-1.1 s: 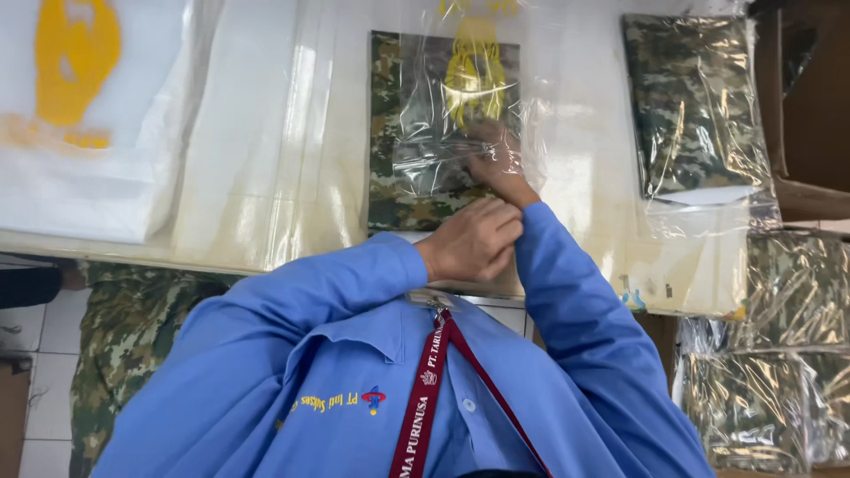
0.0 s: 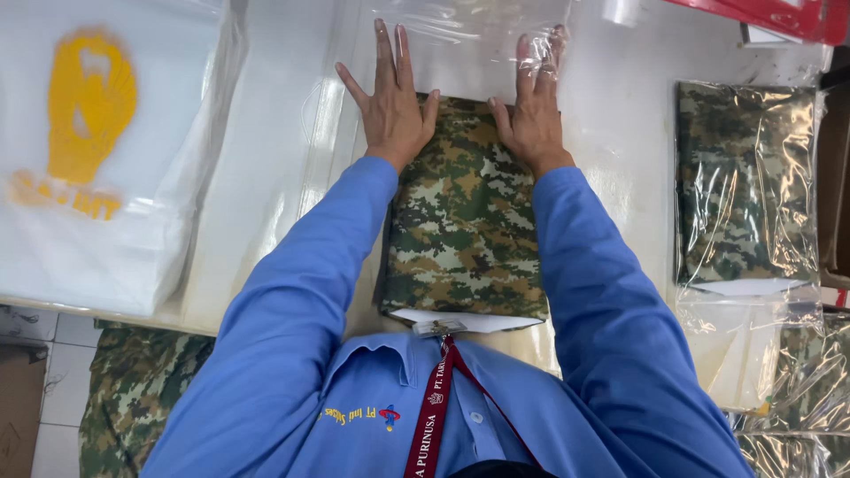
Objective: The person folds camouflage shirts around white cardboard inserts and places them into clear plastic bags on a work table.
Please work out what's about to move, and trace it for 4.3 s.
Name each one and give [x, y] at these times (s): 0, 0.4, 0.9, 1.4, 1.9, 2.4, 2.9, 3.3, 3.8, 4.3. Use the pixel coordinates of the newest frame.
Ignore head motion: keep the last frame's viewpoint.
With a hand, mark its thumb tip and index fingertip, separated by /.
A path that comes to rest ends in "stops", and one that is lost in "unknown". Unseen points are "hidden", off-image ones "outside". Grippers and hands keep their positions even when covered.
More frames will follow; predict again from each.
folded camouflage shirt with white cardboard insert: [465, 212] [471, 214] [482, 225] [470, 227] [466, 223] [457, 229] stops
clear plastic bag with yellow logo: [465, 40] [450, 39] [484, 71] [483, 74] [478, 65] [487, 72] [495, 107] [478, 202] [474, 241] [461, 255]
left hand: [441, 98]/[402, 44] [444, 197]/[422, 141] [446, 194]/[446, 173] [537, 137]/[538, 129] [544, 128]/[552, 124] [547, 169]/[544, 174] [397, 174]/[389, 176] [371, 314]/[365, 320] [369, 332]/[366, 336] [359, 383]/[353, 377]
right hand: [494, 106]/[525, 53] [501, 152]/[504, 92] [543, 186]/[572, 146] [564, 171]/[560, 161] [548, 162]/[542, 160] [549, 176]/[564, 161] [558, 217]/[558, 214] [526, 353]/[528, 350] [530, 377]/[535, 374] [508, 411]/[510, 405]

